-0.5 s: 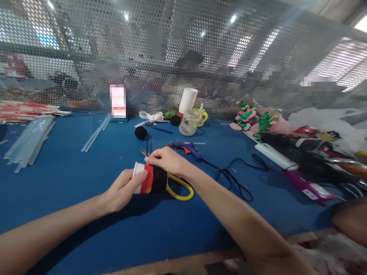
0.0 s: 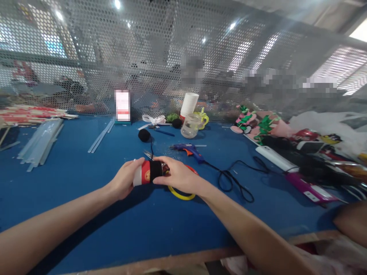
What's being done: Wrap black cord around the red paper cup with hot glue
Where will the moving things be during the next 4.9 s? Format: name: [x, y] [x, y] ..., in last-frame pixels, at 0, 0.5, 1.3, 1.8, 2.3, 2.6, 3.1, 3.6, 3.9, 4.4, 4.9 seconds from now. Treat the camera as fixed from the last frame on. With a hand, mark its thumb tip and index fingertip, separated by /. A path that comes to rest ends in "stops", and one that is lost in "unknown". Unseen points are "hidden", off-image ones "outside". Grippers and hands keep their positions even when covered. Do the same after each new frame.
red paper cup: [148, 173] [145, 174] [147, 189] [146, 189] [147, 190] [147, 190] [147, 190] [145, 190] [147, 189] [151, 178] [149, 179]
ball of black cord: [144, 135] [144, 135] [141, 136] [144, 139] [144, 143] [144, 144] [153, 137] [149, 127] [146, 120] stops
black cord strand: [151, 151] [151, 151] [151, 158] [150, 158] [154, 162] [153, 163] [155, 160] [151, 154] [147, 148] stops
left hand: [147, 158]/[148, 166] [145, 158]/[146, 165] [152, 171]/[147, 187] [152, 171]/[147, 187] [152, 171]/[146, 189] [152, 171]/[147, 188] [152, 170]/[146, 188] [151, 170]/[145, 188] [152, 170]/[148, 187] [156, 183]/[159, 178] [154, 173]/[144, 182]
right hand: [154, 183]/[152, 160] [153, 186]/[150, 164] [137, 136]/[137, 130] [143, 138]/[142, 136] [143, 141]/[143, 137] [146, 138]/[145, 137] [151, 134]/[152, 131] unknown

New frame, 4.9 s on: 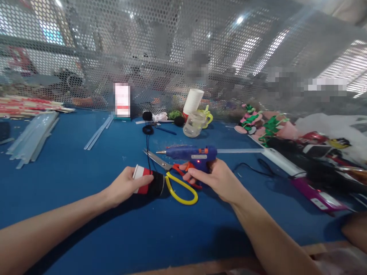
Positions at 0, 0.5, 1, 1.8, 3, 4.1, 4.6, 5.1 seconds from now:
blue hot glue gun: [191, 156] [187, 177] [183, 187] [185, 192] [190, 186] [190, 180] [187, 195] [188, 196]
left hand: [154, 176]/[142, 186] [148, 173]/[144, 183] [150, 169]/[150, 178] [151, 171]/[147, 182] [151, 176]/[140, 186] [151, 181]/[143, 191] [151, 173]/[145, 186] [151, 173]/[146, 185]
right hand: [189, 169]/[184, 167] [184, 188]/[184, 191] [181, 194]/[183, 196] [188, 197]/[188, 199] [187, 191]/[193, 197] [187, 187]/[190, 190] [190, 198]/[190, 203] [191, 200]/[191, 203]

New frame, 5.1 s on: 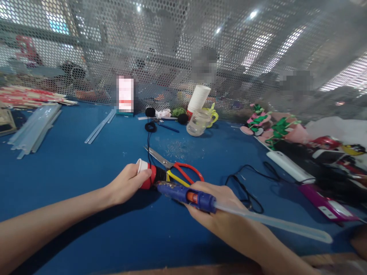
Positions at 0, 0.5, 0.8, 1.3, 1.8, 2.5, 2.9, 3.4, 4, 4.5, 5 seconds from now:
red paper cup: [150, 176] [150, 176] [151, 179] [149, 178] [152, 179] [151, 181] [156, 185] [156, 186] [155, 186] [153, 185] [154, 178]
blue hot glue gun: [188, 196] [191, 188] [192, 173] [192, 145] [197, 150] stops
black cord strand: [149, 144] [149, 144] [149, 144] [149, 144] [150, 146] [166, 151] [165, 153] [159, 155] [155, 152] [152, 150] [149, 145]
left hand: [151, 170]/[146, 183] [151, 171]/[142, 182] [151, 173]/[142, 185] [150, 176]/[141, 187] [151, 180]/[143, 190] [152, 169]/[148, 179] [156, 179]/[150, 192] [153, 187]/[146, 199] [151, 190]/[145, 201] [149, 190]/[142, 201] [157, 181]/[156, 187]
right hand: [192, 200]/[192, 204] [190, 193]/[194, 200] [188, 182]/[190, 184] [194, 146]/[195, 154] [147, 161]/[148, 167] [167, 144]/[167, 151] [163, 149]/[165, 156] [157, 158]/[159, 165] [153, 163]/[159, 170] [154, 159]/[156, 170] [159, 190]/[157, 165]

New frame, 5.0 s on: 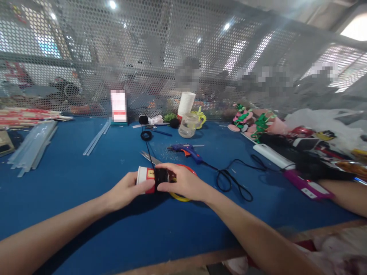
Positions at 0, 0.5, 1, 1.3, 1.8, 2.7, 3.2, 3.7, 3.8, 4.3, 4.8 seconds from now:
red paper cup: [152, 180] [148, 186] [151, 186] [149, 183] [144, 176] stops
blue hot glue gun: [186, 150] [186, 150] [183, 149] [185, 150] [185, 149] [175, 173] [176, 172] [176, 172] [176, 171] [176, 175] [174, 180]
left hand: [154, 182]/[154, 188] [155, 178]/[145, 188] [152, 179]/[146, 191] [150, 178]/[142, 189] [145, 170]/[137, 181] [145, 168]/[139, 178] [146, 168]/[138, 178] [145, 168]/[138, 179] [145, 169]/[138, 179] [145, 168]/[141, 179] [145, 166]/[145, 175]
right hand: [157, 189]/[154, 168] [154, 194]/[153, 172] [185, 153]/[185, 150] [187, 157]/[188, 154] [184, 159]/[183, 160] [175, 182]/[176, 187] [175, 179]/[174, 184] [175, 178]/[174, 184] [175, 178]/[174, 183] [176, 182]/[180, 190] [175, 186]/[174, 190]

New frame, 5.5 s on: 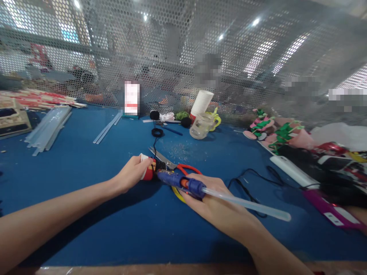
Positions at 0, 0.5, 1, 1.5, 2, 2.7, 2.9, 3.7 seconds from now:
blue hot glue gun: [182, 183] [186, 179] [185, 181] [186, 178] [188, 172] [188, 169] [185, 167] [188, 180]
left hand: [152, 161]/[154, 169] [155, 161]/[150, 172] [153, 161]/[151, 171] [154, 162]/[149, 174] [154, 165]/[148, 176] [153, 167]/[146, 177] [154, 168]/[146, 178] [154, 163]/[151, 174]
right hand: [185, 188]/[185, 193] [184, 183]/[187, 190] [186, 186]/[186, 193] [185, 184]/[187, 190] [187, 178]/[184, 184] [186, 176]/[182, 180] [184, 175]/[182, 179] [187, 186]/[187, 193]

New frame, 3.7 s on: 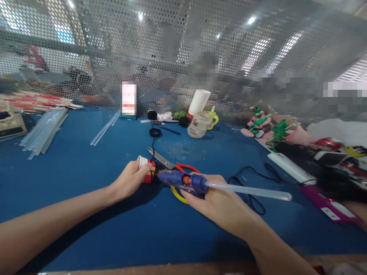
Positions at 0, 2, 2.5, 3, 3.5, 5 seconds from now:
red paper cup: [149, 171] [158, 176] [157, 177] [158, 181] [160, 181] [159, 173]
blue hot glue gun: [185, 181] [206, 153] stops
black cord strand: [153, 145] hidden [169, 149] [169, 151] [164, 153] [156, 146]
left hand: [151, 164]/[149, 175] [158, 177]/[153, 189] [158, 168]/[156, 178] [160, 170]/[156, 182] [159, 178]/[150, 191] [160, 175]/[158, 185]

